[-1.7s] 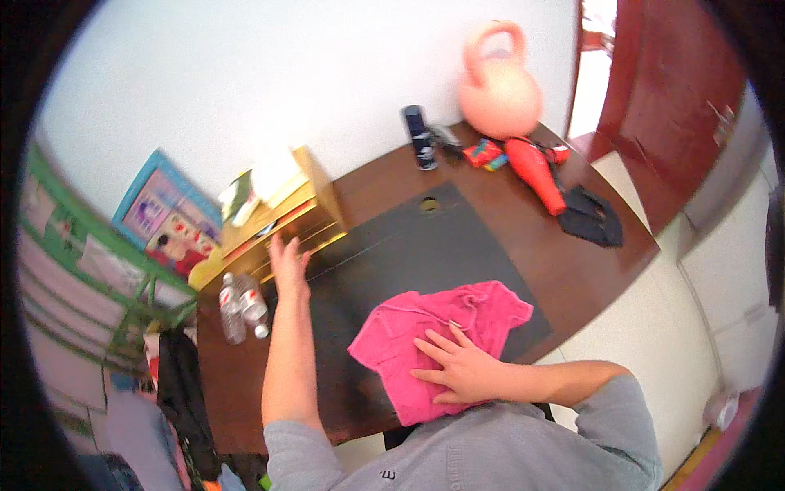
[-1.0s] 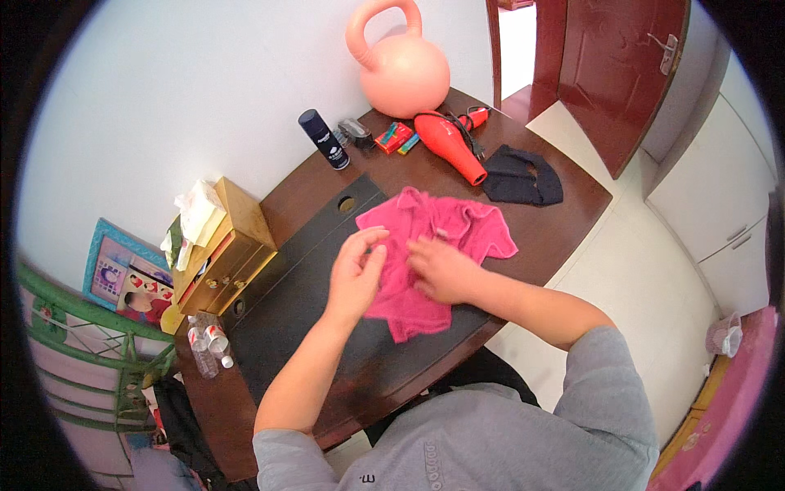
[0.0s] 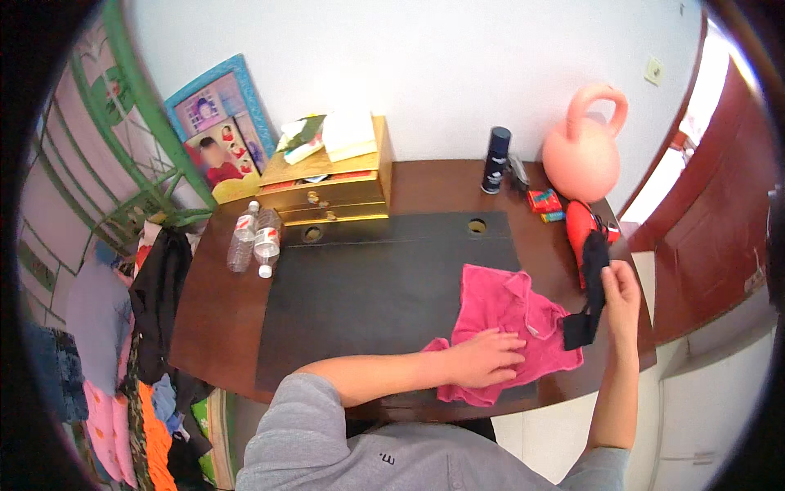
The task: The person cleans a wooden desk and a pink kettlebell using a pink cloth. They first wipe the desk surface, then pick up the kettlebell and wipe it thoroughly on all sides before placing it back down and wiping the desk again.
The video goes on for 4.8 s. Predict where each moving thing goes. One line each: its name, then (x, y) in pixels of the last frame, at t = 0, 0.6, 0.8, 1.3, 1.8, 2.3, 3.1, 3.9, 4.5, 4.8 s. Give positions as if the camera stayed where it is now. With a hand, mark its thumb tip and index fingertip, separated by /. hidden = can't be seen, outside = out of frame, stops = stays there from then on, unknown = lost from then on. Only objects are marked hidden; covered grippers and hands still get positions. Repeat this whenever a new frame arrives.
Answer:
pink cloth: (505, 331) (481, 346) (481, 346) (494, 319) (448, 192) (448, 204) (501, 256) (502, 250) (500, 245) (501, 215)
black fabric mask: (592, 285) (346, 108) (337, 164) stops
dark blue spray can: (495, 161) (495, 161) (495, 161) (495, 161) (495, 161) (495, 161) (489, 152) (420, 139) stops
gray electric shaver: (519, 173) (519, 173) (519, 173) (519, 173) (519, 173) (519, 173) (519, 173) (519, 170) (491, 170) (463, 166)
left hand: (509, 377)/(521, 359) (413, 394)/(427, 380) (400, 390)/(414, 376) (427, 314)/(428, 285) (378, 268)/(376, 242) (441, 228)/(434, 201) (496, 176)/(475, 166) (520, 174)/(508, 158) (493, 180)/(493, 164) (461, 188)/(465, 171)
right hand: (605, 271)/(601, 271) (367, 89)/(368, 95) (375, 249)/(374, 222) (453, 356)/(464, 308) (413, 200)/(428, 180) (422, 237)/(425, 211) (478, 301)/(479, 266) (463, 290)/(463, 256) (460, 285)/(464, 258) (488, 211)/(495, 197)

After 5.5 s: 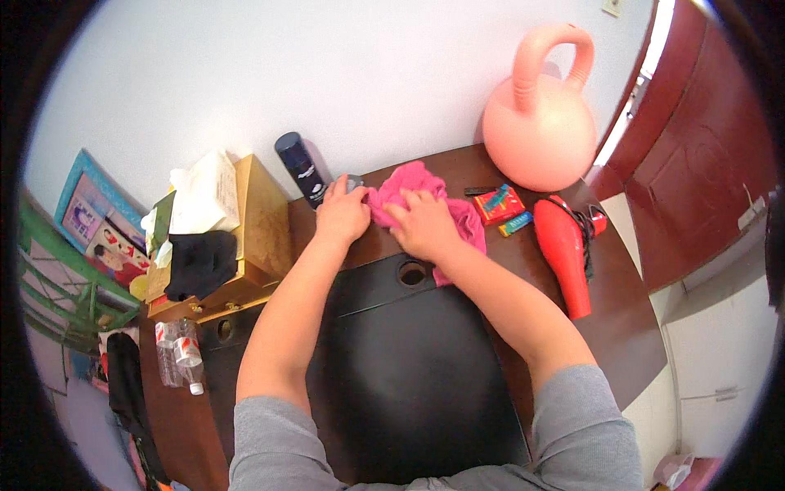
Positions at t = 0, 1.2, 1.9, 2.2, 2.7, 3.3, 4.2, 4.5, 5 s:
pink cloth: (427, 215) (503, 326) (455, 192) (463, 265) (544, 373) (601, 246) (589, 230) (583, 230) (600, 265)
bunch of small red and blue packets: (503, 209) (452, 221) (380, 237) (374, 234) (351, 239) stops
red hair dryer: (562, 248) (562, 248) (562, 248) (562, 248) (561, 238) (436, 279) (412, 314) stops
pink kettlebell: (540, 128) (540, 128) (540, 128) (540, 128) (540, 128) (540, 128) (543, 126) (548, 128) (583, 219)
left hand: (362, 206)/(365, 188) (450, 242)/(451, 206) (387, 247)/(368, 219) (376, 240)/(357, 211) (576, 294)/(596, 286) (444, 336)/(461, 326) (523, 72)/(514, 70) (532, 98)/(525, 88) (582, 214)/(571, 189)
right hand: (395, 229)/(390, 205) (498, 342)/(491, 306) (431, 180)/(436, 157) (438, 279)/(432, 247) (536, 404)/(525, 379) (588, 239)/(600, 216) (581, 219)/(588, 197) (579, 210)/(586, 191) (593, 259)/(599, 239)

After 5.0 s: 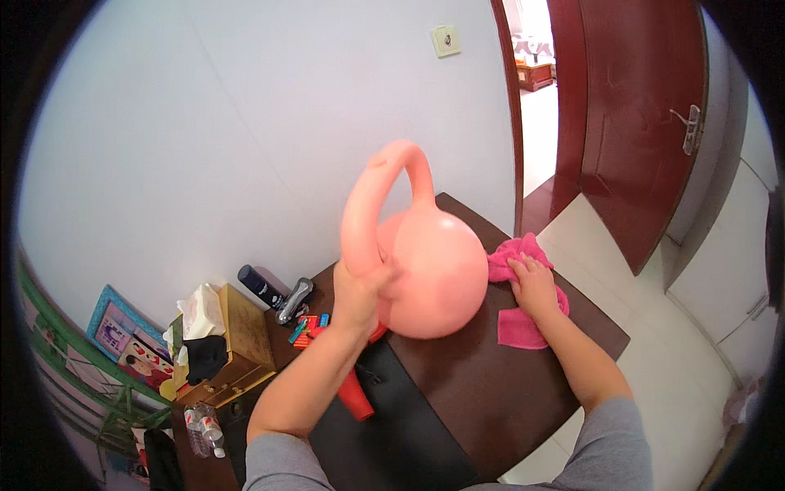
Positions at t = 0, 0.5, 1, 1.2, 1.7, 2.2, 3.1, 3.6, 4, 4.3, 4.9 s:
pink cloth: (522, 282) (563, 331) (501, 383) (548, 320) (533, 433) (443, 404) (442, 442) (303, 476) (447, 395) (455, 371) (429, 447)
pink kettlebell: (424, 265) (468, 386) (448, 431) (465, 426) (462, 399) outside (447, 434) outside (466, 431) (458, 444) (440, 442)
left hand: (395, 267)/(382, 254) (434, 436)/(421, 422) (421, 424)/(422, 394) (412, 426)/(430, 387) (472, 441)/(442, 400) outside/(334, 471) (412, 428)/(415, 392) (245, 447)/(266, 415) (493, 394)/(493, 350) (468, 351)/(461, 315) (461, 469)/(426, 436)
right hand: (514, 281)/(512, 261) (575, 307)/(578, 292) (481, 393)/(497, 337) (546, 304)/(519, 301) (501, 448)/(517, 412) (421, 449)/(421, 394) (422, 395)/(418, 373) unknown

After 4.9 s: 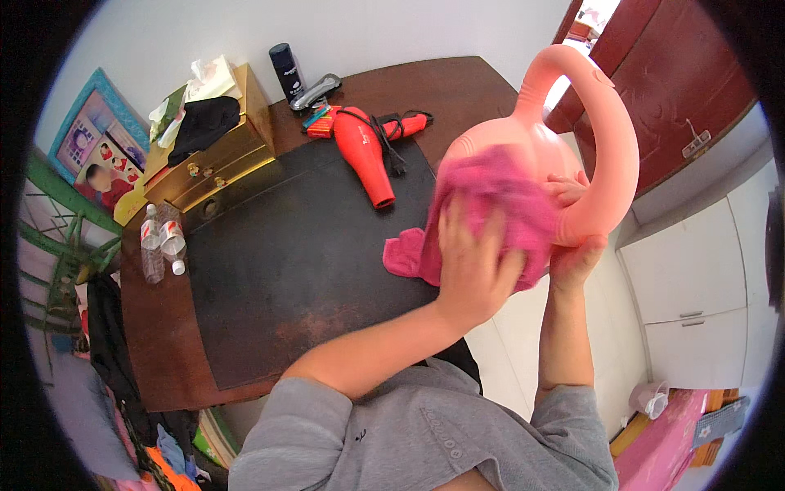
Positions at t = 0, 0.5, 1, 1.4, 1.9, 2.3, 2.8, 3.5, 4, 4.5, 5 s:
pink cloth: (488, 215) (475, 119) (417, 215) (540, 130) (568, 154) (555, 143) (569, 153) (524, 129) (579, 165) (548, 232) (533, 139)
pink kettlebell: (525, 190) (519, 181) (532, 185) (547, 193) (533, 196) (518, 190) (489, 179) (583, 199) (574, 205) (578, 195) (578, 209)
left hand: (511, 249)/(494, 198) (487, 92)/(504, 107) (405, 178)/(427, 168) (543, 131)/(538, 111) (525, 153)/(533, 134) (495, 120)/(514, 92) (454, 152)/(463, 122) (616, 153)/(622, 142) (617, 145)/(618, 143) (607, 141)/(612, 145) (607, 131)/(609, 139)
right hand: (603, 244)/(558, 200) (567, 236)/(559, 176) (519, 226)/(551, 181) (527, 220)/(557, 164) (549, 202)/(560, 153) (535, 165)/(541, 144) (578, 151)/(580, 132) (542, 147)/(523, 142) (548, 199)/(562, 195) (519, 288)/(548, 266) (574, 168)/(558, 144)

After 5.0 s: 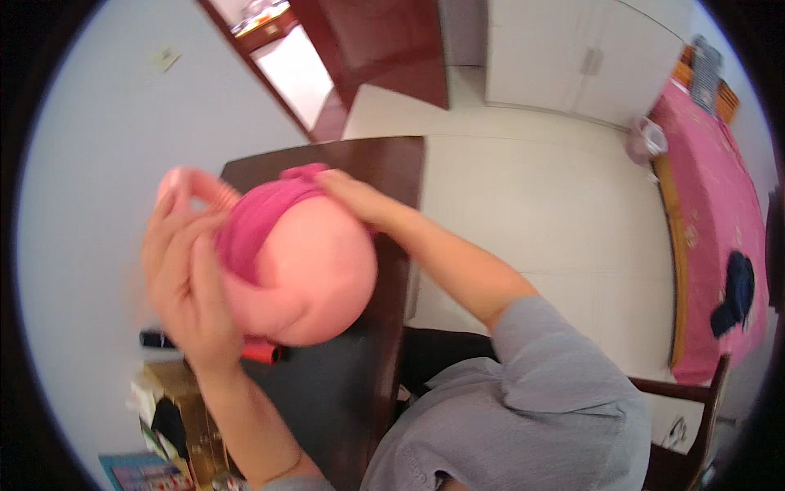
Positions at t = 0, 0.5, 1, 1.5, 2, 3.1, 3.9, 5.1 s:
pink cloth: (270, 209) (378, 290) (274, 165) (384, 232) (338, 195) (298, 408) (265, 258) (197, 237)
pink kettlebell: (298, 264) (276, 264) (300, 263) (283, 269) (239, 345) (238, 338) (297, 268) (283, 264)
left hand: (202, 239)/(220, 222) (218, 227)/(221, 215) (188, 245)/(212, 239) (202, 240)/(215, 222) (207, 225)/(225, 218) (252, 394)/(253, 360) (235, 203)/(233, 192) (170, 144)/(193, 141)
right hand: (316, 176)/(291, 176) (359, 335)/(345, 315) (258, 189)/(258, 180) (372, 271)/(381, 243) (278, 238)/(257, 231) (350, 434)/(302, 417) (302, 236)/(290, 198) (298, 266)/(287, 214)

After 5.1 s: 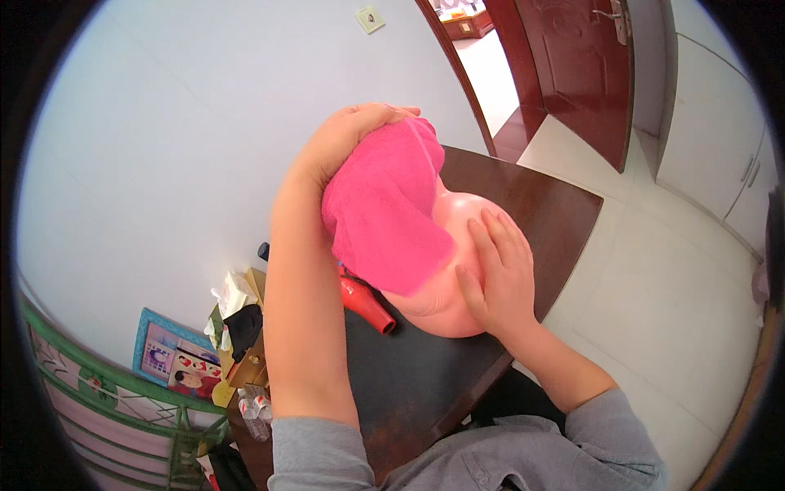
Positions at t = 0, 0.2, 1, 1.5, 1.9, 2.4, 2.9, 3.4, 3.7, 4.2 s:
pink cloth: (386, 203) (369, 173) (432, 187) (421, 246) (394, 262) (445, 286) (436, 307) (480, 353) (449, 233) (455, 195)
pink kettlebell: (449, 260) (434, 257) (458, 276) (490, 233) (484, 233) (453, 264) (438, 250) (434, 295) (434, 295) (465, 278)
left hand: (393, 112)/(412, 119) (378, 114)/(388, 117) (407, 195)/(409, 191) (391, 264)/(404, 252) (349, 271)/(370, 253) (421, 234)/(377, 201) (489, 310)/(417, 281) (441, 349)/(448, 304) (335, 237)/(310, 192) (387, 218)/(353, 175)
right hand: (463, 269)/(475, 222) (456, 272)/(472, 223) (484, 244)/(486, 206) (506, 201)/(506, 169) (500, 200)/(502, 168) (477, 242)/(485, 197) (483, 242)/(488, 203) (481, 378)/(487, 331) (477, 269)/(473, 213) (492, 187)/(488, 175)

